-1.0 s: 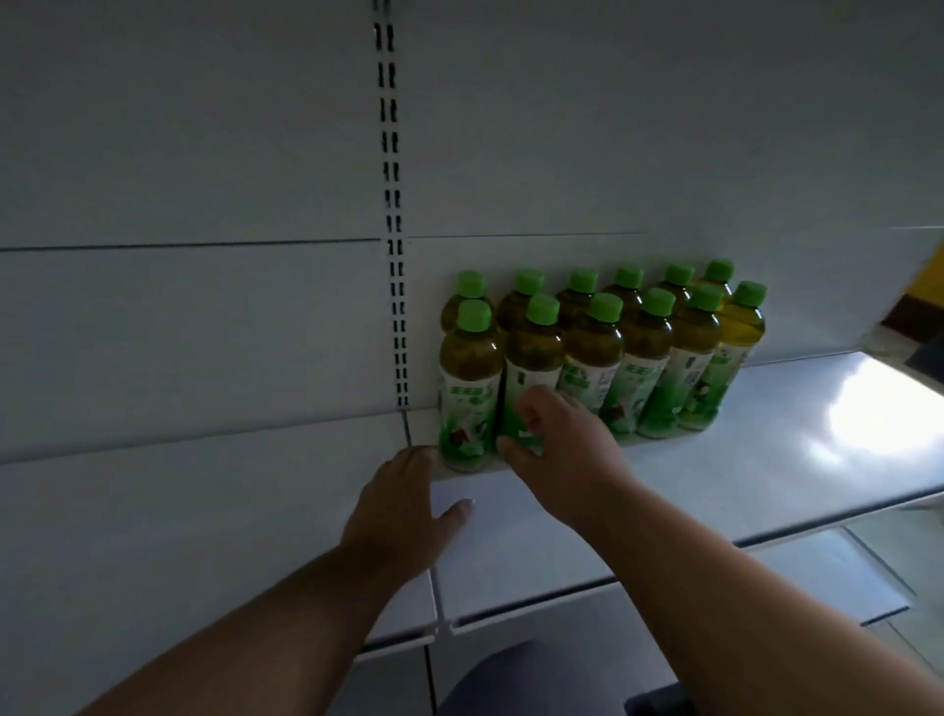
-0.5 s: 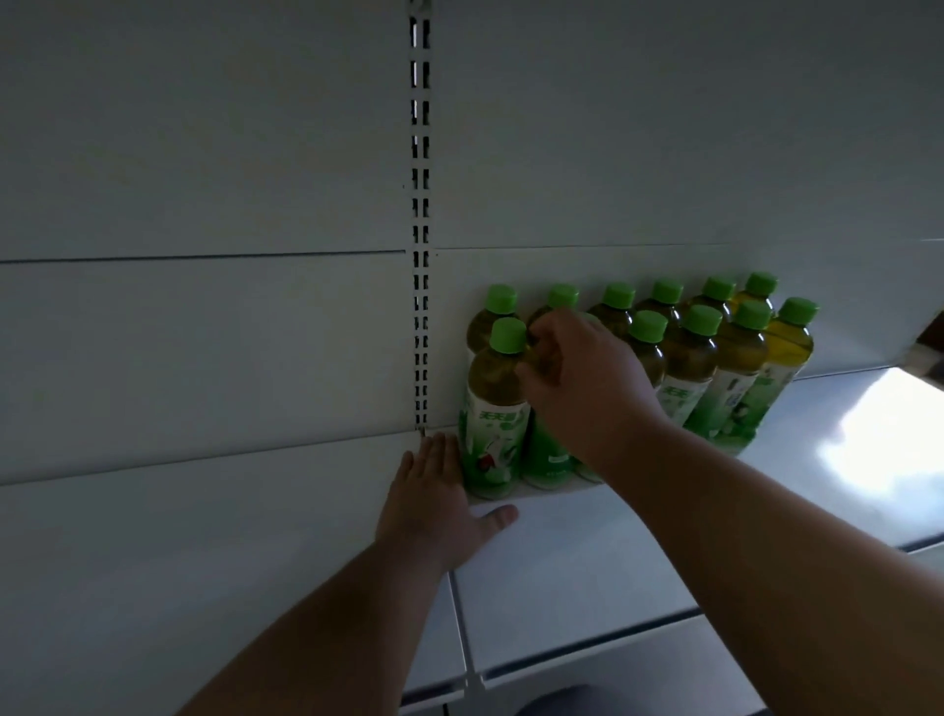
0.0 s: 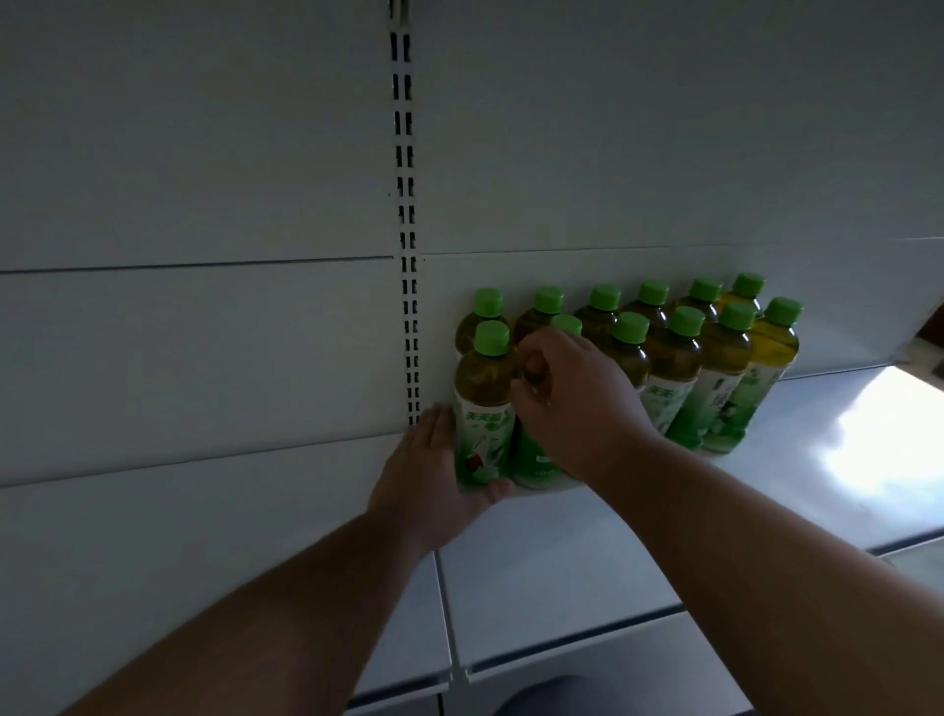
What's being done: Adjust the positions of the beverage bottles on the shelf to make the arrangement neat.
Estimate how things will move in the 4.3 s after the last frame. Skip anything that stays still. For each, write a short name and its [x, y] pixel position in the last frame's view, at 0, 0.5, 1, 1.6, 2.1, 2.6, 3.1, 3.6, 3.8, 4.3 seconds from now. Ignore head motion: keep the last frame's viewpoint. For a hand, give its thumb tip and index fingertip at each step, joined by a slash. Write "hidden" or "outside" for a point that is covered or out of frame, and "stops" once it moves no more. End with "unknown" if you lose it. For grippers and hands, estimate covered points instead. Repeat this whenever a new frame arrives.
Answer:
green-capped tea bottle: [755, 373] [755, 373] [755, 373] [774, 374] [788, 370] [791, 370] [814, 363] [827, 360] stops
green-capped tea bottle: [715, 376] [715, 376] [715, 376] [715, 376] [715, 376] [715, 376] [715, 376] [725, 380] [731, 377] [748, 375]
left hand: [511, 479]/[449, 398] [619, 382]/[566, 263] [743, 350]/[701, 251] [767, 355]/[733, 265] [769, 353]/[740, 263] [772, 354]/[740, 263] [762, 362]/[735, 263] [734, 370]/[684, 266] [732, 369]/[684, 267] [775, 339]/[684, 265]
right hand: [516, 376]/[519, 343] [656, 347]/[649, 323] [797, 331]/[796, 300] [763, 325]/[774, 308] [780, 326]/[784, 313] [773, 321]/[784, 309] [786, 301]/[795, 277] [735, 318]/[722, 295] [747, 316]/[735, 304] [761, 321]/[743, 293]

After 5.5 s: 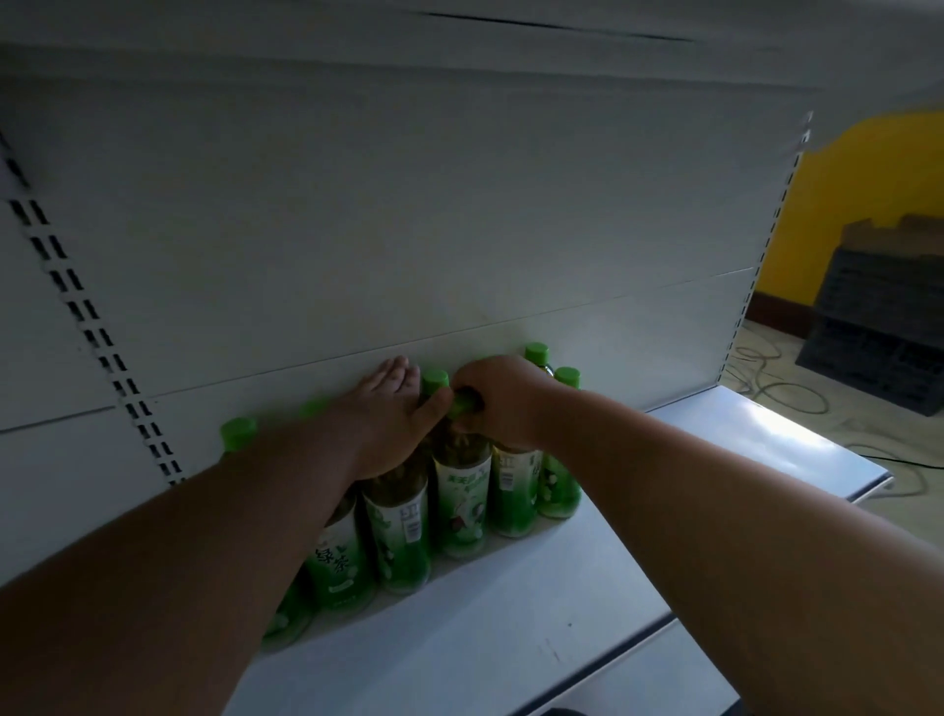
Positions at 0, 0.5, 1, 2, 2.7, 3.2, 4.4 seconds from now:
green-capped tea bottle: [462, 478] [461, 481] [454, 485] [428, 497] stops
green-capped tea bottle: [286, 602] [286, 602] [286, 602] [286, 602] [286, 602] [286, 602] [240, 560]
left hand: [449, 394]/[417, 361] [447, 395]/[417, 361] [369, 401]/[356, 363] [350, 396]/[340, 366] [290, 422]/[277, 389] [292, 424]/[276, 387] [299, 654]/[254, 547]
right hand: [454, 417]/[461, 398] [456, 421]/[455, 398] [423, 415]/[425, 391] [390, 452]/[397, 413] [285, 468]/[312, 441] [313, 452]/[309, 439] [189, 512]/[236, 481]

